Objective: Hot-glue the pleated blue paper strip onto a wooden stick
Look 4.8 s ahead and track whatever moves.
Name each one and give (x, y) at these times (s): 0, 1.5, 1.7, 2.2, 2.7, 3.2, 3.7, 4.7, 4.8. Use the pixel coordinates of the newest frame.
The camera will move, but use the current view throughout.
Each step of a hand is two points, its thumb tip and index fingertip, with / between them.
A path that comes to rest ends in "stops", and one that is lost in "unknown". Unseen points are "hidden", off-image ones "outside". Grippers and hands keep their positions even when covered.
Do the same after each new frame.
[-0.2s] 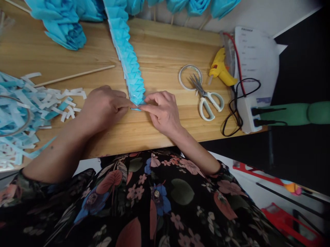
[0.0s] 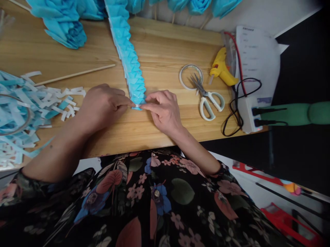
pleated blue paper strip: (125, 49) (116, 24) (111, 8) (104, 0) (107, 1) (111, 5) (117, 27) (122, 41) (122, 41)
left hand: (128, 101)/(132, 107) (126, 93)/(133, 95) (125, 85)/(130, 70) (126, 88)/(128, 65) (122, 83)/(125, 67) (134, 91)/(132, 92) (133, 90)/(131, 92) (127, 95)/(129, 97) (126, 96)/(127, 99)
right hand: (149, 106)/(138, 107) (147, 101)/(147, 104) (146, 94)/(148, 99) (140, 86)/(142, 87) (135, 91)/(136, 76) (134, 91)/(134, 77) (133, 92)/(130, 78) (132, 93)/(127, 79) (132, 92)/(127, 79)

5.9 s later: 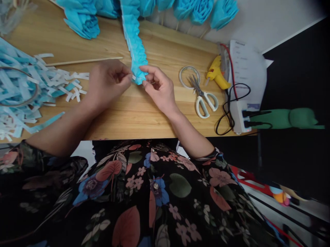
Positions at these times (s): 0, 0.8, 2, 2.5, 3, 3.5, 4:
pleated blue paper strip: (132, 31) (128, 7) (129, 16) (128, 14) (128, 8) (131, 16) (131, 16)
small white tape backing piece: (134, 77) (73, 54) hidden hidden hidden hidden hidden
left hand: (129, 78)/(129, 80) (62, 42)/(67, 52) unknown
right hand: (139, 80)/(136, 69) (145, 81)/(141, 70) (152, 94)/(150, 80) (151, 94)/(148, 80) (151, 95)/(147, 80) (152, 97)/(145, 79) (152, 99)/(146, 83)

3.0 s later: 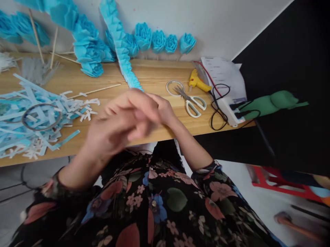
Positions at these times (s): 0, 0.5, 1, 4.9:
pleated blue paper strip: (122, 55) (128, 62) stops

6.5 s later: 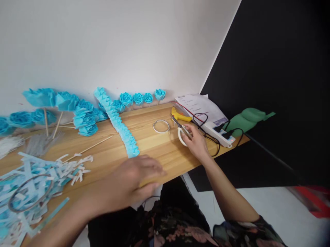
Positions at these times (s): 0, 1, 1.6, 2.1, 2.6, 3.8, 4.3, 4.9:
wooden stick: (90, 148) (90, 148) (90, 148) (90, 148) (90, 148) (64, 160) (64, 146) (36, 209)
thin white tape roll: (161, 126) (165, 120) stops
left hand: (159, 179)/(167, 172) (156, 129)/(162, 128) (101, 125)/(104, 120) unknown
right hand: (182, 134)/(182, 126) (181, 134)/(178, 129) (147, 132)/(142, 129) (129, 122)/(131, 128) (129, 124)/(124, 125) (136, 132)/(131, 132) stops

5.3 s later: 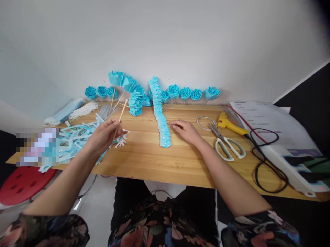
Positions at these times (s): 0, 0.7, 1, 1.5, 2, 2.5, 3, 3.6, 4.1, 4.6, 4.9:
wooden stick: (118, 125) (107, 128) (111, 127) (148, 129) (147, 132) (146, 136) (148, 138) (149, 131) (156, 118) (154, 117) (152, 117)
left hand: (122, 121)/(119, 126) (107, 124)/(109, 125) (114, 125)/(114, 132) (149, 130)/(153, 130) (145, 132)/(148, 130) (148, 136)/(150, 138) (147, 137)/(152, 139) (145, 130)/(151, 131) (140, 119)/(139, 119) (131, 113)/(133, 111) (131, 112)/(133, 111)
right hand: (173, 126)/(168, 126) (173, 126)/(168, 126) (173, 126)/(168, 125) (175, 126)/(171, 127) (172, 134)/(171, 135) (175, 133)/(174, 136) (175, 133)/(174, 135) (174, 122)/(169, 125) (181, 117)/(179, 124) (175, 122)/(174, 125) (174, 124)/(172, 124)

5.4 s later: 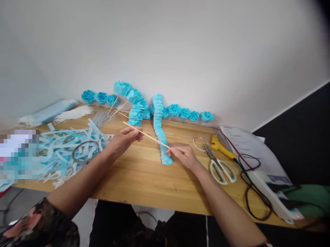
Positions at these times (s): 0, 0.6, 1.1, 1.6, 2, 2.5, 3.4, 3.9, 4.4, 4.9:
wooden stick: (146, 135) (146, 154) (145, 155) (143, 156) (142, 156) stops
left hand: (139, 129)/(140, 130) (154, 156)/(156, 158) (151, 159)/(159, 162) (150, 159)/(156, 163) (150, 159)/(153, 163) (155, 161)/(154, 164) (151, 156)/(161, 158) (155, 159)/(154, 163) stops
right hand: (171, 147)/(166, 155) (170, 148)/(169, 150) (169, 148)/(169, 150) (170, 148)/(168, 149) (169, 148)/(168, 149) (171, 146)/(172, 152) (177, 153)/(168, 160) (173, 153)/(164, 163) (172, 152)/(163, 162) (172, 151)/(164, 160)

